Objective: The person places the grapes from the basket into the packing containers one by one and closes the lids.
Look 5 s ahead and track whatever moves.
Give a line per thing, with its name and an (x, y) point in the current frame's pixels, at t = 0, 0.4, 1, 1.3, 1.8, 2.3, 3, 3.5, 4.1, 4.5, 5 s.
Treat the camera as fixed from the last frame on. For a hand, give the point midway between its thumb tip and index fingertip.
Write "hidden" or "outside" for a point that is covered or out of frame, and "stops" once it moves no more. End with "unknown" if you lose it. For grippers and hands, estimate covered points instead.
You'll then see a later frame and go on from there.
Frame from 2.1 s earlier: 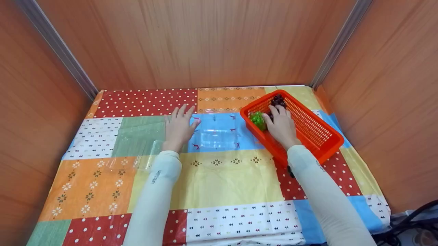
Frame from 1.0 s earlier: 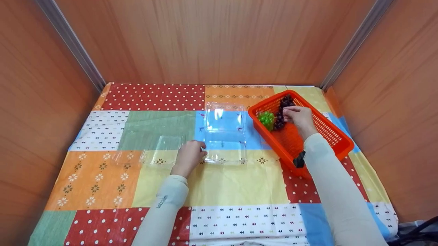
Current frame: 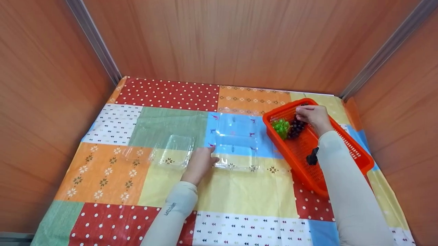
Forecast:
bunch of green grapes: (281, 128) (281, 128) (281, 128) (280, 129) (280, 128) (281, 126) (280, 119) (273, 119) (263, 127) (257, 135) (250, 136)
right hand: (294, 108) (288, 112) (282, 118) (281, 118) (281, 117) (284, 116) (286, 107) (279, 108) (269, 114) (260, 123) (254, 126)

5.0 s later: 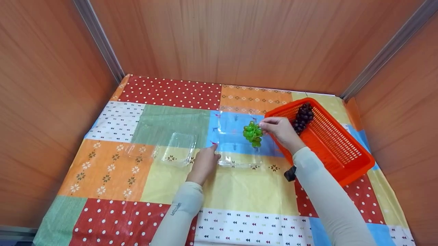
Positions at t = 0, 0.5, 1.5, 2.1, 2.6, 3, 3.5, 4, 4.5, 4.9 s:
bunch of green grapes: (253, 134) (249, 136) (236, 143) (235, 145) (236, 152) stops
left hand: (216, 149) (215, 149) (215, 149) (216, 150) (216, 149) (216, 149) (215, 143) (212, 133) stops
right hand: (256, 124) (250, 126) (236, 140) (237, 148) (243, 150) (244, 150) (255, 135) (256, 136) (253, 137) (253, 136)

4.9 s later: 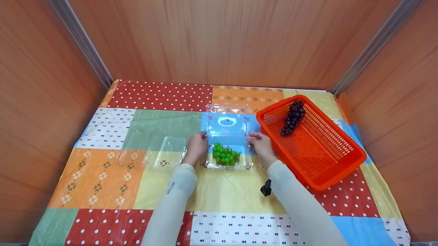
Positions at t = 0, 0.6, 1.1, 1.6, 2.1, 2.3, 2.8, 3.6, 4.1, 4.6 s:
clear plastic clamshell container: (227, 138) (227, 143) (228, 148) (229, 151) (228, 146) stops
left hand: (204, 134) (201, 129) (203, 133) (203, 138) (203, 142) (203, 144) (203, 145) (203, 149) stops
right hand: (245, 137) (246, 137) (251, 134) (250, 141) (250, 144) (249, 146) (246, 152) (246, 152) (246, 152) (250, 150)

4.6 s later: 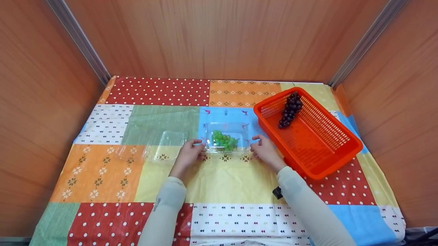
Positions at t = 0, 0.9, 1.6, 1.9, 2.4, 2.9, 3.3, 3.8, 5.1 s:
clear plastic clamshell container: (154, 146) (154, 140) (155, 139) (155, 139) (154, 138) (155, 138) (156, 138) stops
left hand: (201, 143) (158, 155) (142, 157) (144, 155) (143, 157) (143, 156) (143, 157) (144, 156) (145, 153)
right hand: (248, 142) (269, 120) (284, 112) (292, 102) (297, 97) (297, 92) stops

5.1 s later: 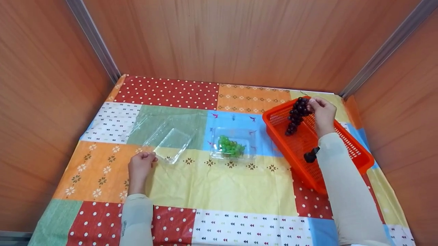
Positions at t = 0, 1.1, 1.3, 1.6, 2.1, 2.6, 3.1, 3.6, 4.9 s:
bunch of dark purple grapes: (298, 115) (278, 107) (271, 107) (259, 107) (232, 116) (210, 116) (182, 123) (174, 138) (172, 141)
right hand: (307, 99) (288, 90) (279, 89) (263, 89) (234, 96) (206, 99) (181, 103) (169, 126) (181, 139)

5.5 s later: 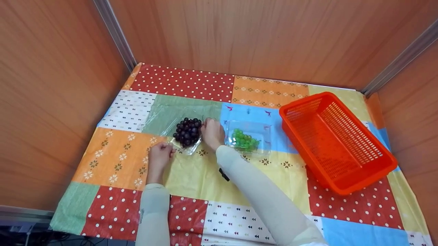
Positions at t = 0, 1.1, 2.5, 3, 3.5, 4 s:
clear plastic clamshell container: (176, 128) (182, 126) (188, 130) (190, 126) stops
left hand: (169, 147) (160, 139) (161, 137) (165, 134) (166, 135) (167, 138)
right hand: (200, 128) (207, 119) (208, 114) (209, 124) (209, 127) (209, 129)

